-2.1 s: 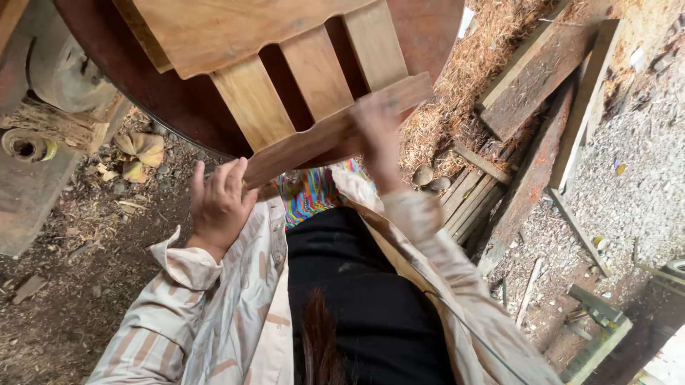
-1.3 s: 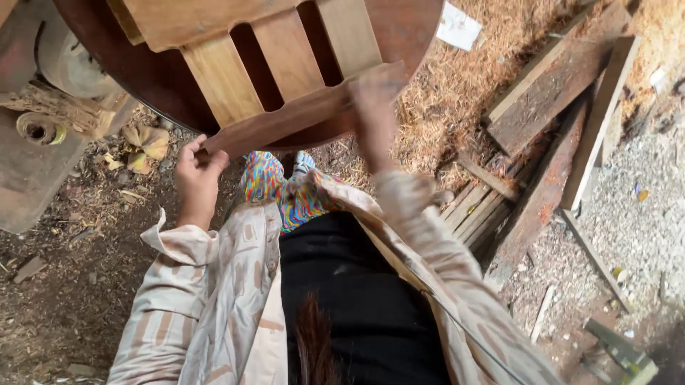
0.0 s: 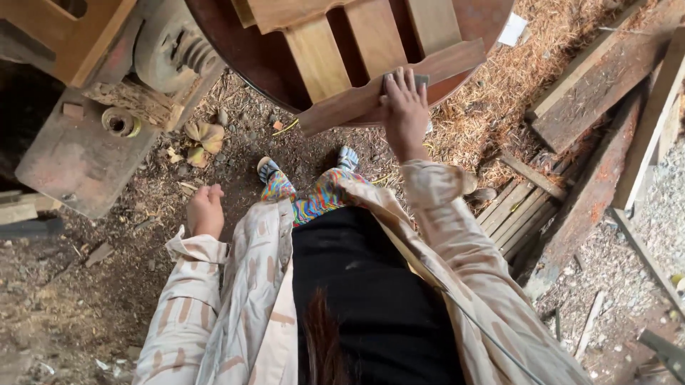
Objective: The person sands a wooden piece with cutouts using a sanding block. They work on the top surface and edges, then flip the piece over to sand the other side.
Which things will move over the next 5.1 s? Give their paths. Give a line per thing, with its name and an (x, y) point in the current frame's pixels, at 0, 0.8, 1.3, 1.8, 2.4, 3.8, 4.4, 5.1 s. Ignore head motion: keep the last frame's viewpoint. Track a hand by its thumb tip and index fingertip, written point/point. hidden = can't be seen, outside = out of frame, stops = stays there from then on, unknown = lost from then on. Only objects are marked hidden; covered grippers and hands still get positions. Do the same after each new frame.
small gray sanding block: (407, 82) (388, 108) (354, 118) (340, 122) (408, 81) (433, 70) (555, 119) (514, 205)
left hand: (217, 185)/(220, 196) (200, 177)/(199, 186) (194, 170)/(192, 178) (233, 152)/(233, 152) (301, 139)/(298, 104) (299, 139)/(293, 106) (356, 126)/(363, 84) (531, 120)/(552, 81)
right hand: (381, 96)/(385, 78) (371, 114)/(364, 98) (342, 124)/(324, 109) (333, 141)/(307, 122) (393, 93)/(384, 79) (427, 86)/(417, 59) (549, 121)/(539, 125) (509, 202)/(510, 200)

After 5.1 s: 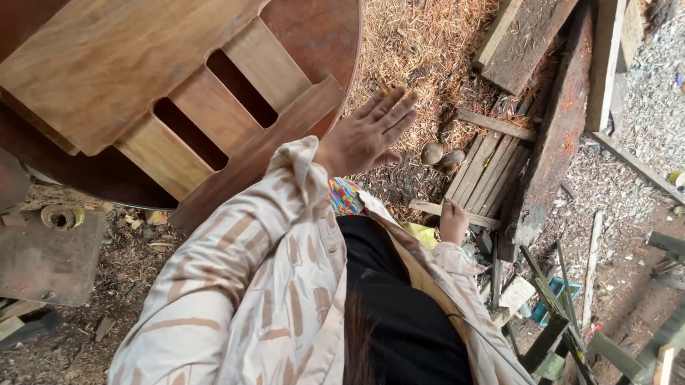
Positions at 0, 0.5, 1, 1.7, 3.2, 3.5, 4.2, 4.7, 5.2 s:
small gray sanding block: (448, 205) (447, 155) (261, 130) (243, 116) (185, 97) (198, 86) (211, 90) (210, 90) (210, 115)
left hand: (404, 162)/(416, 112) (328, 147)/(305, 92) (193, 169)/(137, 164) (186, 169)/(135, 164) stops
right hand: (443, 204)/(445, 200) (444, 155)/(444, 150) (254, 158)/(238, 148) (236, 143)/(221, 135) (185, 118)/(177, 113) (192, 110)/(188, 109) (211, 108)/(197, 109) (205, 109)/(193, 106) (208, 124)/(202, 111)

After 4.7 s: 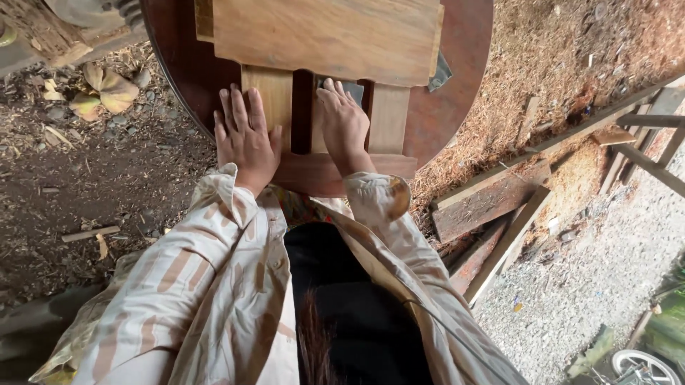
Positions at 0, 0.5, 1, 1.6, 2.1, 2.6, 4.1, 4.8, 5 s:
small gray sanding block: (345, 93) (342, 112) (316, 132) (336, 134) (329, 123) (334, 118) (355, 127) (331, 140) (340, 91)
right hand: (326, 99)/(321, 90) (333, 116)/(339, 104) (305, 145)/(312, 133) (325, 146)/(335, 134) (318, 129)/(327, 126) (321, 118)/(322, 127) (351, 123)/(352, 127) (327, 144)/(332, 136) (328, 101)/(342, 87)

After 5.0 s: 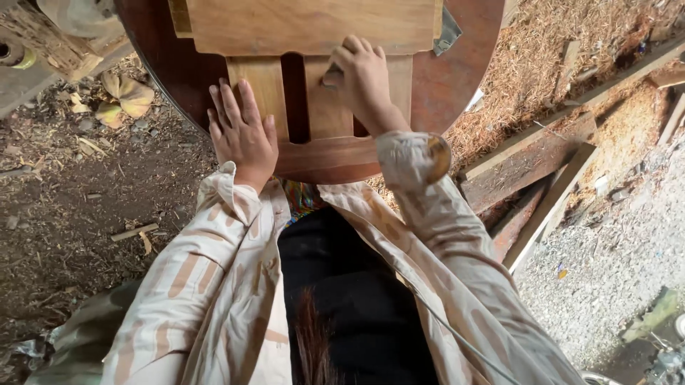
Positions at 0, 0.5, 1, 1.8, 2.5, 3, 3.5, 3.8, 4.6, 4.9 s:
small gray sanding block: (335, 71) (314, 112) (345, 58) (284, 113) (286, 77) (287, 119) (274, 126) (278, 84) (264, 80) (256, 92)
left hand: (271, 117)/(242, 82) (267, 113)/(241, 79) (313, 120)/(275, 66) (275, 179)/(230, 127) (262, 178)/(233, 141) (262, 178)/(234, 138) (259, 182)/(233, 142) (258, 180)/(231, 141) (262, 178)/(230, 137) (263, 176)/(229, 144)
right hand: (324, 84)/(336, 66) (309, 119)/(313, 113) (329, 61)/(347, 59) (286, 127)/(282, 106) (276, 88)/(286, 72) (277, 132)/(284, 118) (266, 124)/(276, 121) (275, 97)/(277, 88) (248, 85)/(264, 78) (245, 95)/(261, 90)

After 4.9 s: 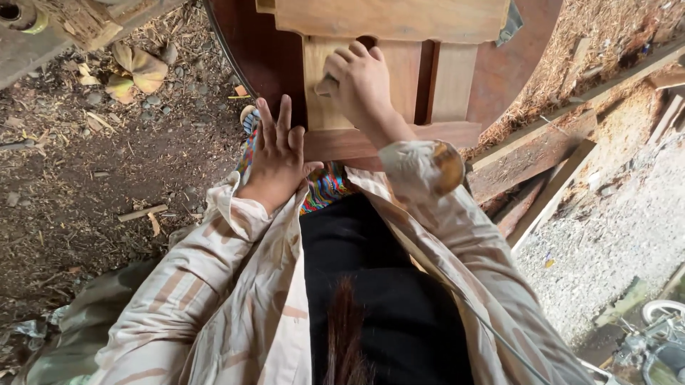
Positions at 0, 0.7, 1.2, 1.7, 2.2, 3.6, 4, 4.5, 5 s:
small gray sanding block: (330, 81) (320, 95) (320, 92) (321, 111) (330, 115) (363, 100) (367, 60) (360, 82) (357, 110)
left hand: (323, 166)/(296, 132) (326, 167)/(292, 132) (324, 170)/(293, 135) (319, 172)/(296, 133) (316, 171)/(294, 134) (317, 146)/(295, 131) (314, 168)/(293, 129) stops
right hand: (317, 83)/(337, 80) (310, 92)/(319, 90) (313, 95)/(316, 91) (319, 114)/(321, 109) (328, 121)/(332, 112) (339, 116)/(340, 110) (335, 65)/(338, 49) (330, 90)/(327, 77) (333, 124)/(327, 115)

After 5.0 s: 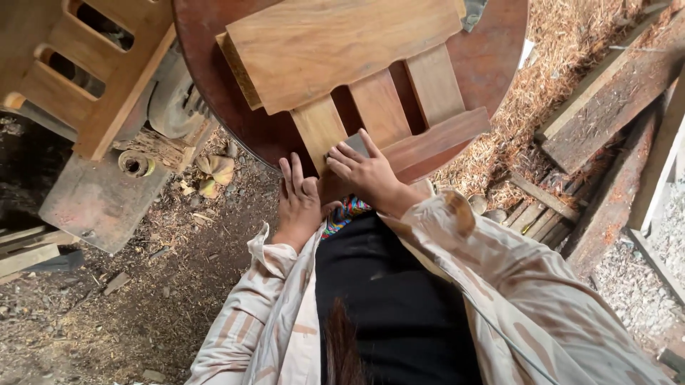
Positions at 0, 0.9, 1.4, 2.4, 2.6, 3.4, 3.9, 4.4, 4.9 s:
small gray sanding block: (350, 148) (337, 146) (327, 124) (326, 54) (250, 77) (346, 50) (400, 34) (387, 33) (407, 21)
left hand: (342, 206)/(312, 182) (342, 206)/(312, 183) (340, 207)/(311, 183) (365, 198)/(357, 154) (358, 203)/(340, 186) (366, 197)/(358, 155) (364, 192)/(356, 152) stops
right hand: (335, 167)/(328, 161) (318, 172)/(311, 166) (315, 127)/(307, 123) (315, 52)/(326, 54) (230, 73)/(244, 70) (336, 49)/(344, 41) (382, 13)/(391, 22) (377, 7)/(387, 18) (398, 2)/(407, 7)

